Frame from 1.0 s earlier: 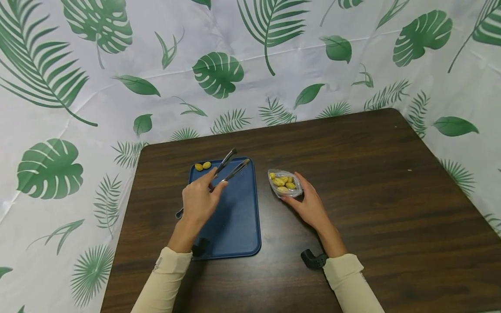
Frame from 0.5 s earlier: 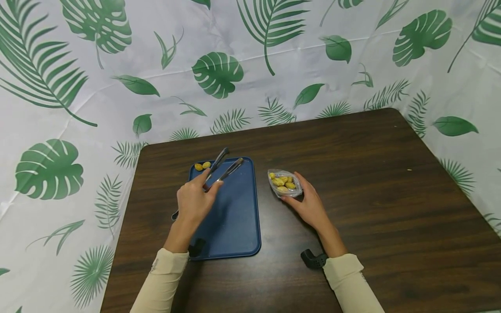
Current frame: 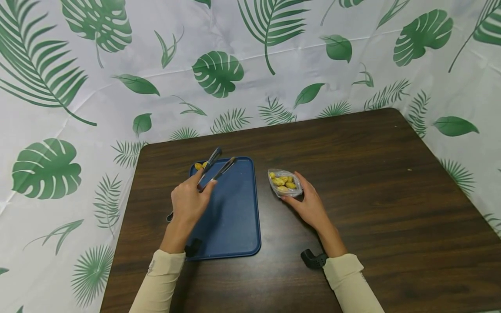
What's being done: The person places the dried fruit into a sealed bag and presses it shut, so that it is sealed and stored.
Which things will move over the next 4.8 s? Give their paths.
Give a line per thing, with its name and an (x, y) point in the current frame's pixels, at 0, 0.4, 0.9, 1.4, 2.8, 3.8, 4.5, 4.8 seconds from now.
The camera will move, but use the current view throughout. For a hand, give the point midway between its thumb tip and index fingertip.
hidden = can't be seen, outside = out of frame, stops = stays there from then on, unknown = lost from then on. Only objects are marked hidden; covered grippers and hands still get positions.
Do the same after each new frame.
metal tongs: (202, 181) (197, 183) (193, 182) (191, 181) (192, 182) (187, 182) stops
left hand: (213, 174) (207, 174) (202, 175) (198, 176) stops

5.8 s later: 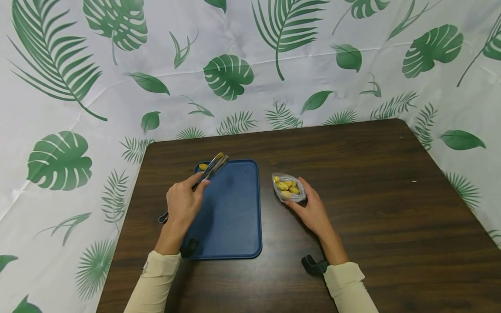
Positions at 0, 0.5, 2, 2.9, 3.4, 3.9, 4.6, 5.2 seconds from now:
metal tongs: (198, 183) (205, 182) (218, 186) (228, 189) (234, 191) (239, 192) (246, 192) (254, 192)
yellow dried fruit piece: (222, 157) (230, 159) (246, 166) (259, 171) (264, 172) (270, 174) (278, 176) (287, 177)
left hand: (209, 176) (215, 177) (230, 181) (241, 185) (246, 187) (251, 188) (259, 189) (267, 189)

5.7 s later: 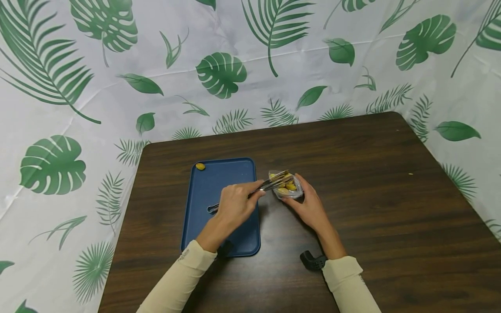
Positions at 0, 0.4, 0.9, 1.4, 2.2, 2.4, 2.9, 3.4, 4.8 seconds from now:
metal tongs: (255, 190) (252, 189) (238, 187) (229, 186) (218, 185) (214, 185) (209, 184) (204, 184) (194, 184)
left hand: (268, 187) (263, 184) (250, 184) (241, 182) (229, 180) (226, 180) (220, 178) (215, 178) (203, 177)

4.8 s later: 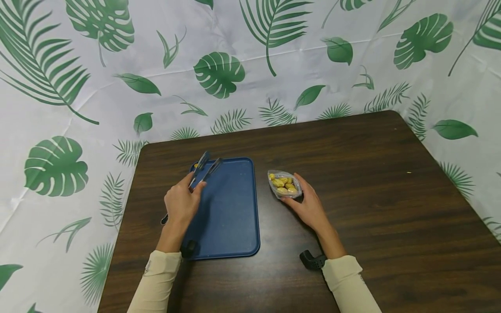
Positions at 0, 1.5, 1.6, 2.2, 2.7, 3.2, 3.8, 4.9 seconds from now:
metal tongs: (193, 184) (186, 185) (186, 185) (183, 187) (182, 188) (180, 188) (178, 185) (188, 184)
yellow dried fruit piece: (197, 165) (197, 165) (197, 165) (197, 165) (197, 167) (196, 166) (196, 159) (209, 159)
left hand: (202, 177) (193, 178) (192, 178) (189, 181) (189, 182) (188, 181) (187, 176) (199, 176)

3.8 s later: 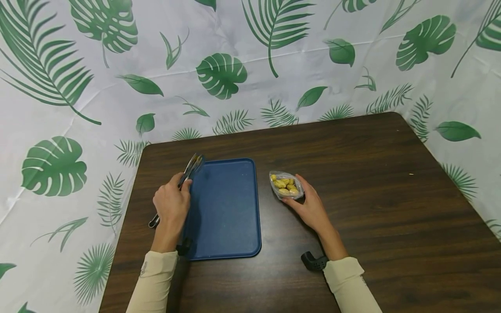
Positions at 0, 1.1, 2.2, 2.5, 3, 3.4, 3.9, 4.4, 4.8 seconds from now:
metal tongs: (180, 185) (190, 185) (202, 187) (206, 186) (212, 187) (217, 187) (225, 188) (234, 188) (241, 188)
yellow dried fruit piece: (198, 160) (211, 160) (227, 163) (232, 163) (240, 165) (247, 166) (255, 168) (265, 169) (273, 170)
left hand: (189, 176) (201, 176) (215, 178) (219, 179) (224, 181) (230, 182) (238, 183) (247, 183) (254, 183)

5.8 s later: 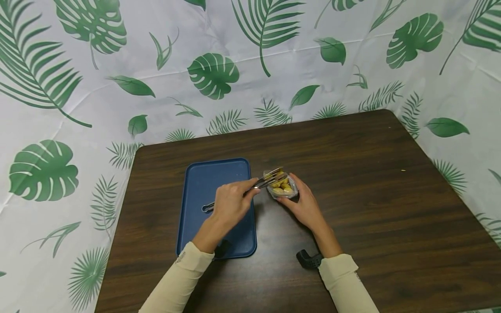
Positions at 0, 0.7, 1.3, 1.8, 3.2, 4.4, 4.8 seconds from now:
metal tongs: (250, 189) (234, 185) (220, 184) (212, 184) (189, 188) (169, 195) (162, 200)
left hand: (262, 184) (246, 180) (233, 179) (223, 180) (198, 183) (174, 189) (166, 195)

